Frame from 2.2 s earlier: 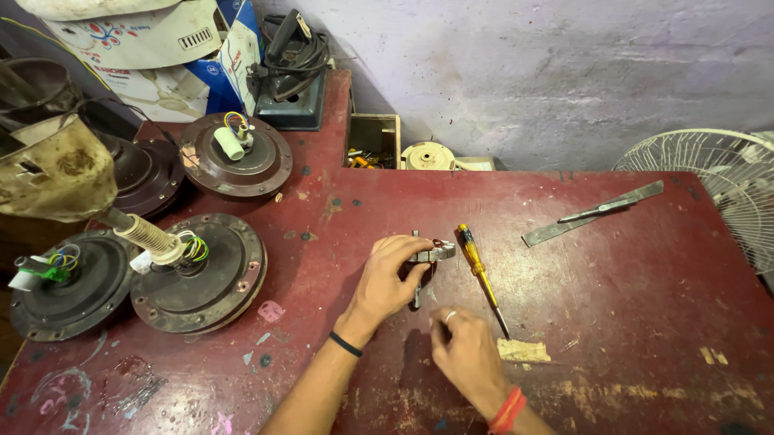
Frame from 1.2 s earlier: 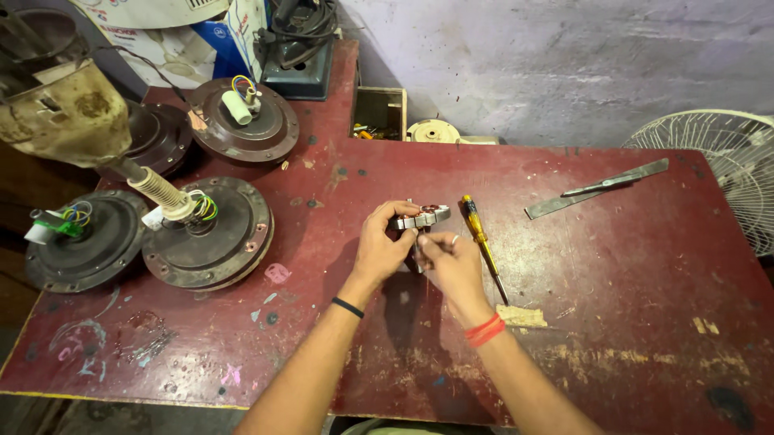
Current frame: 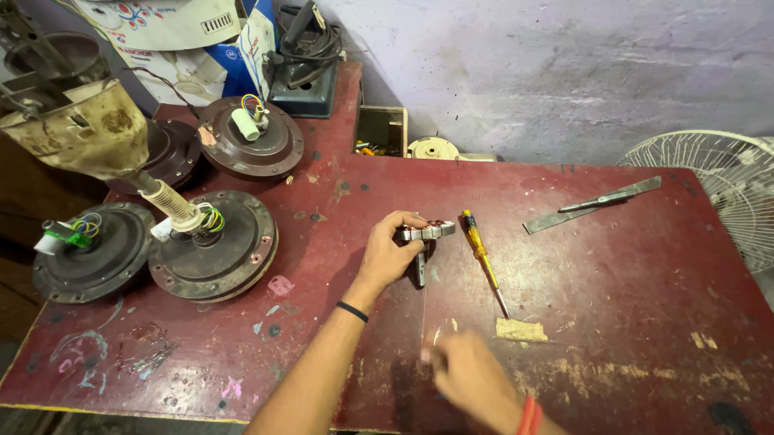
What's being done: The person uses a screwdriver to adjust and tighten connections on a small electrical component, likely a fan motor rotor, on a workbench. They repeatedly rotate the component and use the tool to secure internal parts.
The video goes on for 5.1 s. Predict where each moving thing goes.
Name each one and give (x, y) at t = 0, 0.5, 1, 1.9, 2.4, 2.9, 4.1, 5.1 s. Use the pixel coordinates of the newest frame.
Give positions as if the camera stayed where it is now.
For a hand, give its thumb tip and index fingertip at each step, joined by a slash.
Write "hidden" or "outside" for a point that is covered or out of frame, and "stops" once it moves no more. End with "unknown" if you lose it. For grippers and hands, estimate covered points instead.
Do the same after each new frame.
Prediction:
left hand: (417, 243)/(421, 229) (421, 243)/(423, 229) (424, 244)/(425, 227) (407, 269)/(434, 254) (423, 259)/(426, 255) (420, 249)/(418, 222) (421, 244)/(425, 222) (423, 240)/(423, 223)
right hand: (434, 355)/(433, 361) (438, 245)/(427, 251) (435, 369)/(424, 370) (429, 280)/(424, 279) (444, 238)/(444, 238) (427, 216)/(431, 214) (428, 278)/(427, 276) (428, 248)/(425, 250)

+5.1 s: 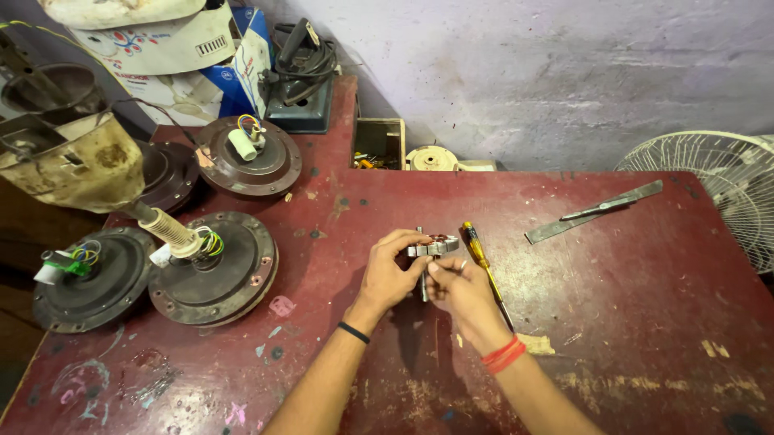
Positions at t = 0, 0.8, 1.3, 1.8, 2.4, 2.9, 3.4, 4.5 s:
left hand: (427, 257)/(427, 239) (429, 260)/(428, 242) (428, 260)/(432, 239) (429, 258)/(433, 236) (430, 262)/(436, 238) (416, 281)/(430, 275) (414, 263)/(420, 237) (407, 260)/(426, 239)
right hand: (433, 265)/(430, 266) (436, 399)/(441, 393) (417, 297)/(409, 298) (476, 416)/(446, 372) (436, 271)/(442, 276) (447, 277)/(445, 271) (429, 236)/(430, 231) (436, 263)/(437, 264)

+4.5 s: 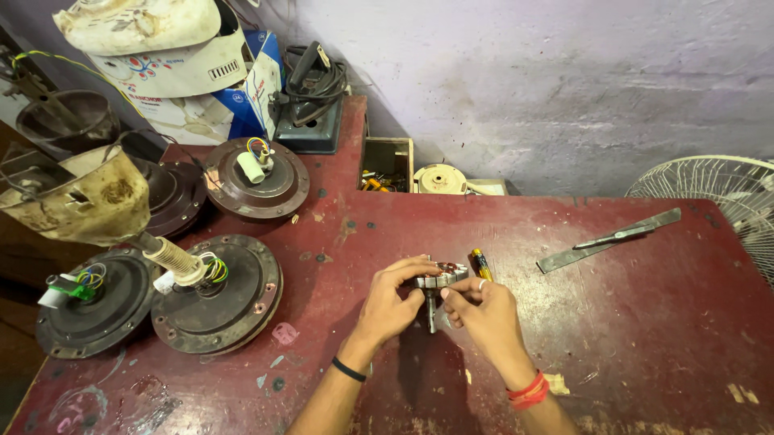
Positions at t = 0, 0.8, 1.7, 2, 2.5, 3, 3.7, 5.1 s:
yellow-handled screwdriver: (485, 273) (485, 273) (485, 273) (485, 273) (485, 273) (493, 279) (474, 208) (454, 193)
left hand: (415, 291)/(435, 269) (428, 293)/(435, 270) (430, 289)/(432, 266) (437, 293)/(435, 266) stops
right hand: (446, 293)/(447, 294) (444, 302)/(443, 305) (444, 322)/(443, 323) (457, 365)/(455, 364) (479, 385)/(491, 384) (499, 302)/(494, 302) (455, 253)/(464, 235) (448, 236)/(448, 225)

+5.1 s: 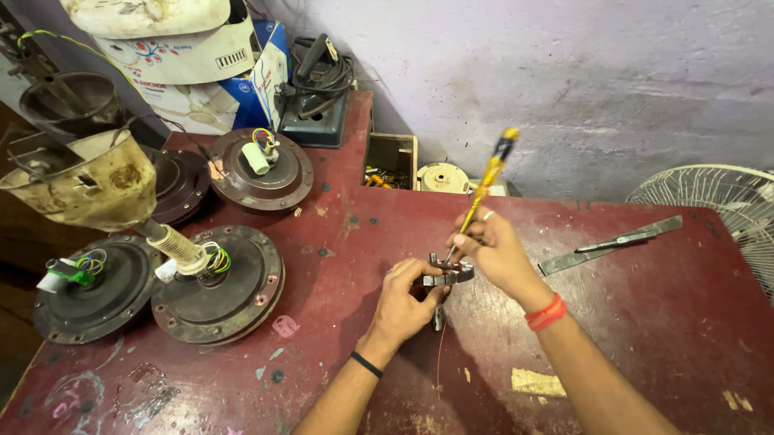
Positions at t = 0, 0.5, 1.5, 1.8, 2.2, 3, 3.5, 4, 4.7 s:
yellow-handled screwdriver: (481, 192) (471, 205) (519, 221) (535, 234) (531, 324) (506, 317) (504, 307) (492, 359) (518, 361)
left hand: (445, 288)/(436, 273) (445, 287)/(437, 270) (442, 287)/(439, 269) (440, 288)/(439, 269) (441, 288)/(444, 267) (442, 287)/(447, 266) (445, 288)/(450, 266) (447, 289)/(451, 267) (445, 287)/(444, 270)
right hand: (457, 236)/(458, 225) (453, 252)/(453, 241) (472, 251)/(478, 243) (479, 263)/(488, 252) (465, 304)/(481, 300) (461, 292)/(468, 299) (460, 290)/(467, 299) (456, 306)/(462, 318) (460, 311)/(460, 302)

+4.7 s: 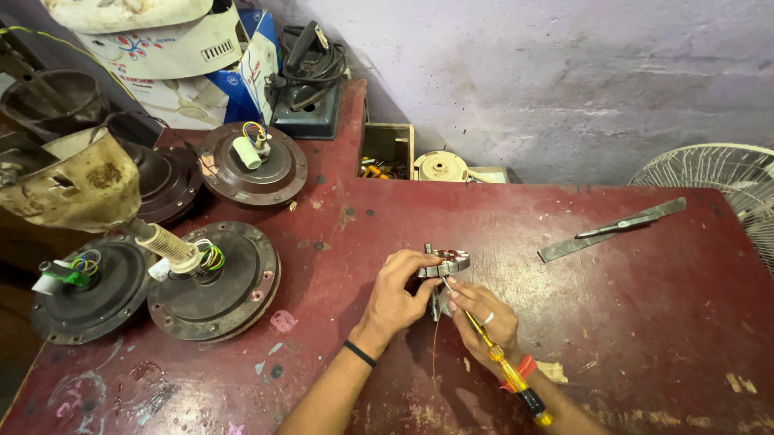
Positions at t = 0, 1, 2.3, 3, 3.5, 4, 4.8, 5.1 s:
yellow-handled screwdriver: (497, 354) (518, 306) (506, 333) stops
left hand: (437, 278)/(435, 261) (445, 285)/(442, 252) (433, 284)/(438, 262) (436, 284)/(438, 262) (411, 297)/(433, 258) (408, 317)/(433, 300) (410, 303)/(433, 262) (414, 300)/(433, 257)
right hand: (453, 301)/(452, 293) (514, 318)/(520, 314) (444, 288)/(445, 289) (452, 399)/(445, 397) (430, 323)/(437, 315) (424, 328)/(419, 334) (446, 258)/(450, 255) (447, 258)/(452, 255)

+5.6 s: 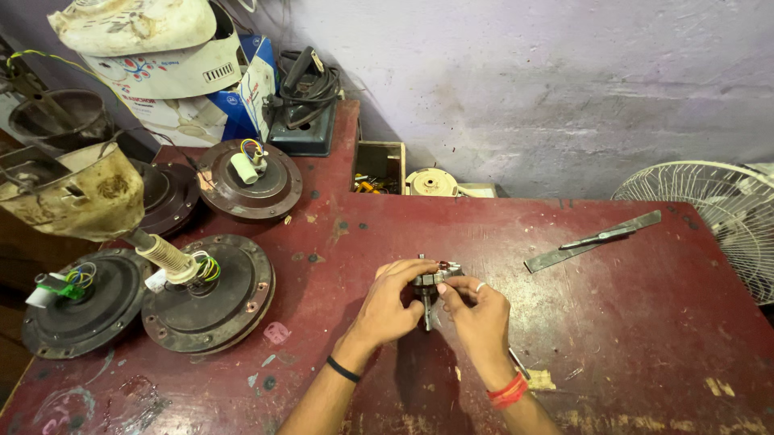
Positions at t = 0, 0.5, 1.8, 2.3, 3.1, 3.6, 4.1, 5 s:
left hand: (414, 302)/(434, 267) (428, 289)/(433, 267) (434, 288)/(429, 267) (435, 290)/(432, 272) (436, 296)/(437, 269) (409, 317)/(439, 293) (428, 313)/(430, 307) (420, 299)/(429, 267)
right hand: (441, 288)/(443, 283) (444, 315)/(443, 316) (440, 352)/(440, 348) (438, 313)/(433, 305) (438, 411)/(437, 396) (432, 312)/(429, 310) (448, 311)/(446, 308) (439, 270)/(442, 269)

